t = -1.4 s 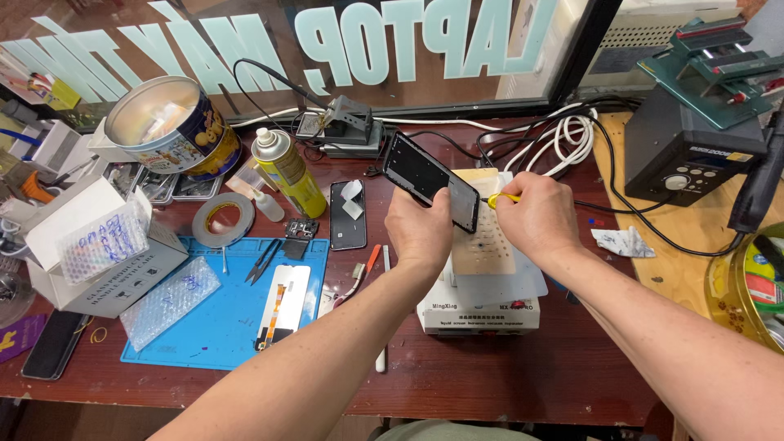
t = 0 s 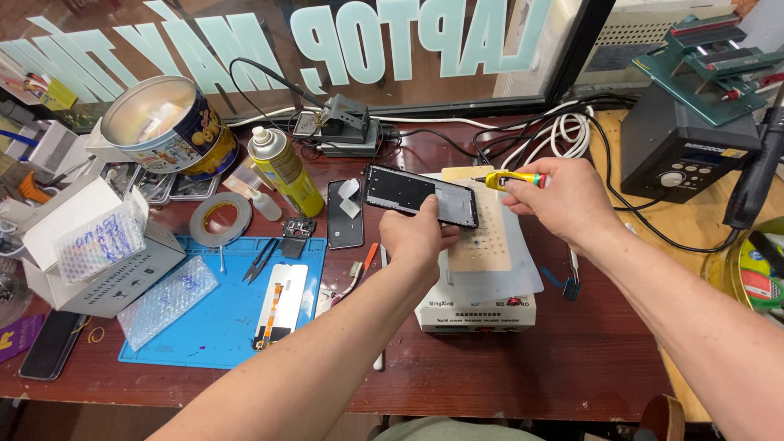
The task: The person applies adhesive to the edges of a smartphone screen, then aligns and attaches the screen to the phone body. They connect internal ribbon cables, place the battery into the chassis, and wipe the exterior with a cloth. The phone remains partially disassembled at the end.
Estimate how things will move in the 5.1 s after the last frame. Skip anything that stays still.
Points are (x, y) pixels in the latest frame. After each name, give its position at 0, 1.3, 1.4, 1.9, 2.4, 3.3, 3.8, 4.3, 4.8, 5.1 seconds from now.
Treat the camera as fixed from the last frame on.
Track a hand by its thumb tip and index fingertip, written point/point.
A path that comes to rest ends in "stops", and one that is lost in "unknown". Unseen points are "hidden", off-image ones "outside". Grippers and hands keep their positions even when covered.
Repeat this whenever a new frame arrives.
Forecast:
black phone frame: (421, 196) (440, 186) (440, 185) (441, 186) (440, 185) (439, 187) (438, 188) (438, 189) (426, 201) (448, 196)
yellow glue tube: (513, 180) (506, 194) (507, 193) (504, 195) (500, 197) (498, 211) (501, 220) (503, 227) (530, 205) (555, 190)
left hand: (434, 197)/(426, 211) (454, 199)/(449, 210) (455, 199)/(450, 210) (456, 200)/(451, 211) (455, 198)/(450, 208) (455, 201)/(450, 212) (453, 201)/(448, 213) (453, 200)/(445, 210) (448, 198)/(450, 218) (459, 186)/(458, 205)
right hand: (510, 185)/(507, 181) (495, 194)/(498, 196) (496, 194)/(497, 197) (493, 197)/(497, 199) (494, 199)/(498, 202) (497, 209)/(503, 214) (500, 217)/(506, 223) (504, 222)/(509, 228) (522, 198)/(525, 203) (551, 176)/(551, 183)

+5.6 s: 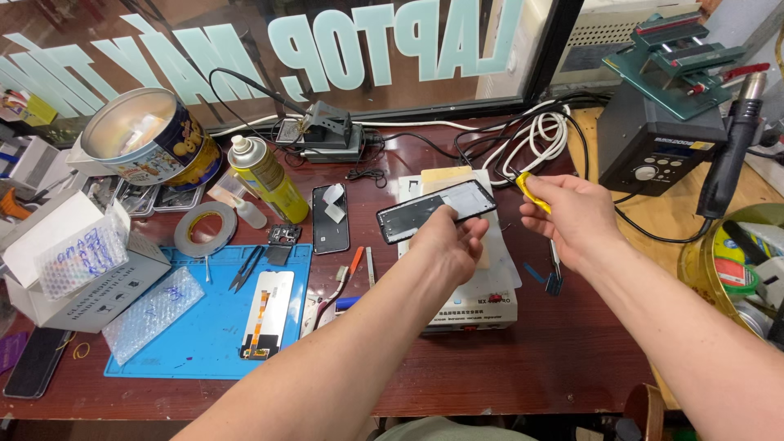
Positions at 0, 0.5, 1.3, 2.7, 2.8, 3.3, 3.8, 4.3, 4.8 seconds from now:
black phone frame: (435, 208) (440, 214) (439, 224) (445, 228) stops
yellow glue tube: (534, 195) (537, 195) (526, 202) (483, 182) (481, 181) (481, 182) (483, 183) stops
left hand: (450, 214)/(460, 220) (485, 216)/(501, 235) (449, 217)/(444, 199) (441, 216)/(433, 216) (441, 215)/(431, 216) (442, 213)/(432, 217) (442, 213)/(432, 217) (450, 211)/(437, 205) (449, 211)/(436, 207)
right hand: (530, 180)/(529, 186) (533, 181)/(533, 188) (523, 189)/(524, 197) (478, 183)/(484, 182) (478, 183)/(485, 182) (476, 184)/(483, 183) (479, 183)/(486, 183) (481, 185)/(483, 187) (479, 187)/(484, 190)

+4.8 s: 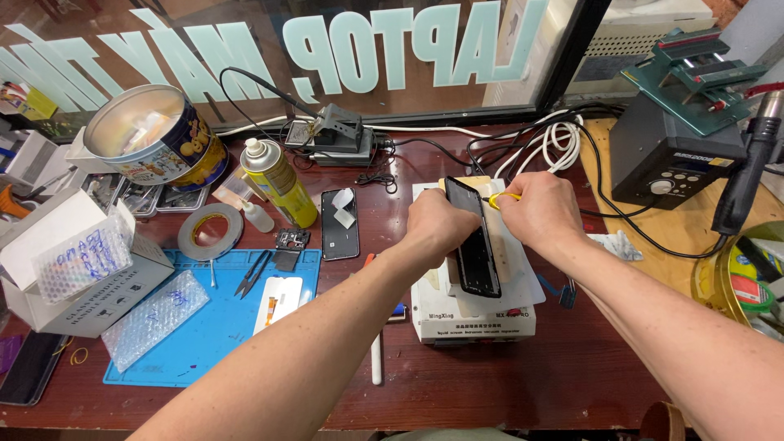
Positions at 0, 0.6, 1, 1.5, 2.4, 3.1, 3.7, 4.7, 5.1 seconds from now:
black phone frame: (474, 238) (473, 240) (473, 239) (469, 239) (469, 239) (470, 237) (469, 237) (457, 201) (459, 198)
yellow glue tube: (505, 198) (506, 208) (509, 214) (508, 217) (508, 229) (511, 236) (514, 245) (510, 199) (503, 198)
left hand: (472, 221)/(457, 216) (472, 224)/(458, 219) (472, 225)/(460, 223) (471, 224)/(462, 216) (469, 224)/(454, 222) (469, 223)/(455, 219) (468, 224)/(454, 218) (451, 187)/(435, 182) (454, 185)/(433, 180)
right hand: (501, 197)/(506, 200) (501, 207)/(509, 211) (505, 213)/(513, 216) (508, 216)/(511, 219) (507, 227)/(512, 232) (508, 234)/(513, 239) (511, 243)/(515, 248) (502, 201)/(511, 202) (498, 201)/(504, 200)

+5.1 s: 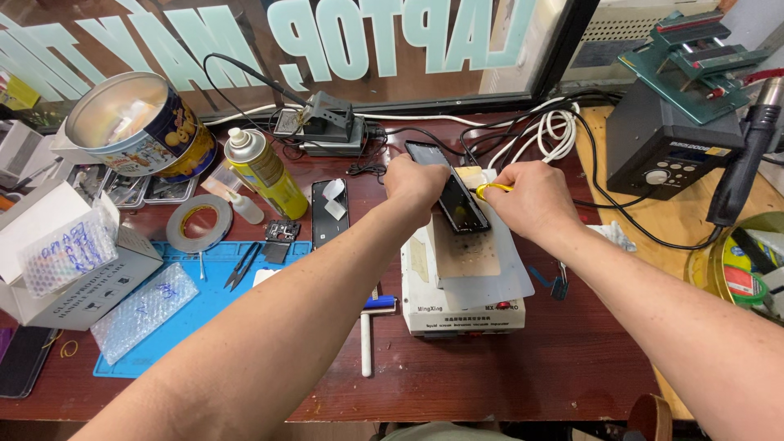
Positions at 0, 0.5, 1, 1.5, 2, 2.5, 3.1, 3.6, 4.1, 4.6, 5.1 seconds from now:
black phone frame: (450, 189) (449, 187) (451, 189) (448, 190) (449, 191) (447, 191) (445, 191) (422, 176) (429, 177) stops
yellow glue tube: (494, 189) (492, 189) (496, 193) (498, 197) (502, 204) (503, 212) (502, 219) (532, 187) (510, 193) (506, 196) (504, 199)
left hand: (444, 175)/(423, 170) (445, 174)/(423, 169) (447, 175)/(423, 172) (446, 175)/(423, 171) (444, 177)/(422, 171) (443, 176)/(420, 171) (440, 175)/(418, 172) (421, 169)/(409, 160) (425, 175)/(407, 163) (426, 176)/(409, 164) (431, 178)/(414, 165)
right hand: (489, 192)/(495, 190) (490, 191)/(495, 190) (492, 196)/(502, 199) (494, 200)/(503, 201) (500, 206)/(507, 208) (500, 213)/(510, 216) (505, 218)/(513, 223) (525, 189)/(536, 193) (505, 196)/(511, 201) stops

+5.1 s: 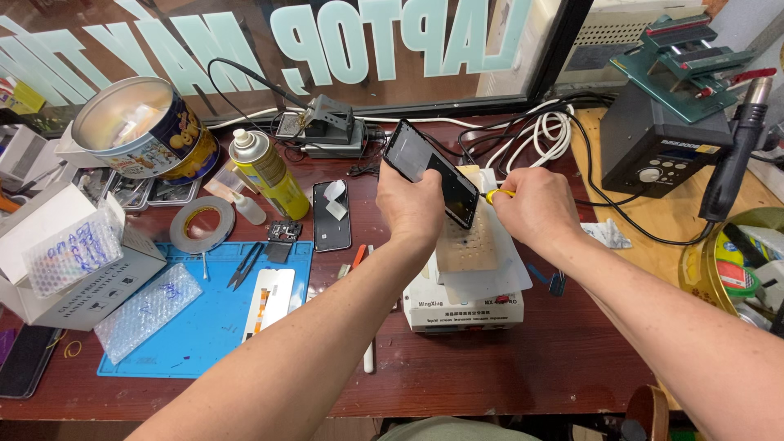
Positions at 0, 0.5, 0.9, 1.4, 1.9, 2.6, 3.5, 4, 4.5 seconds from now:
black phone frame: (432, 174) (431, 173) (431, 173) (423, 181) (430, 183) (455, 228) stops
yellow glue tube: (500, 195) (497, 199) (493, 202) (499, 207) (530, 172) (499, 138) (240, 252) (232, 238) (326, 181)
small white glue cap: hidden hidden hidden hidden hidden hidden (318, 286) (301, 244) (350, 128)
left hand: (428, 175)/(412, 162) (427, 174)/(409, 158) (428, 172)/(409, 158) (420, 180)/(403, 170) (425, 176)/(419, 167) (452, 161)/(434, 168) (237, 217)/(247, 232) (232, 213)/(244, 229) (326, 150)/(348, 160)
right hand: (501, 196)/(504, 200) (500, 198)/(502, 201) (495, 202)/(502, 206) (495, 208)/(505, 212) (531, 165)/(527, 176) (502, 147)/(501, 138) (325, 266)/(325, 258) (308, 245)/(304, 240) (367, 116)/(371, 112)

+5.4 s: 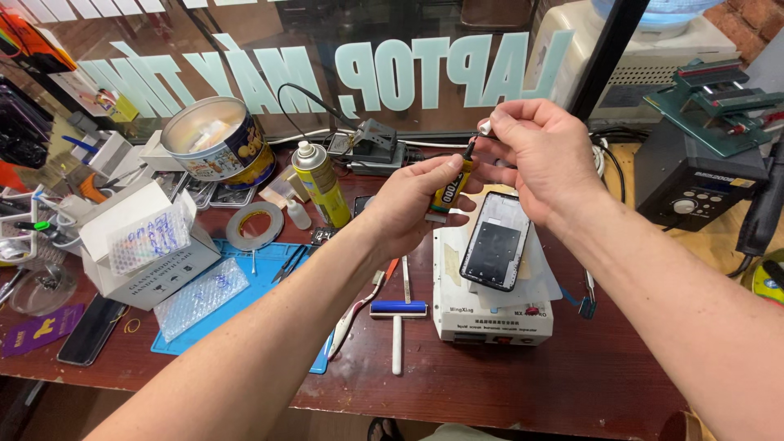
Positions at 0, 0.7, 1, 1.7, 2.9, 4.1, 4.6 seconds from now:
yellow glue tube: (450, 187) (412, 184) (408, 168) (363, 188) (295, 183) (249, 270) (249, 270)
small white glue cap: (485, 126) (442, 145) (432, 163) (393, 189) (344, 189) (265, 251) (265, 251)
left hand: (456, 158)/(475, 167) (426, 165)/(441, 174) (424, 172)/(427, 173) (389, 200)/(383, 184) (320, 195)/(319, 177) (330, 295)/(301, 275) (316, 288)/(281, 270)
right hand: (498, 112)/(499, 111) (447, 129)/(450, 126) (432, 147)/(442, 166) (392, 179)/(402, 197) (328, 172)/(344, 193) (379, 229)/(382, 241) (416, 217)/(413, 230)

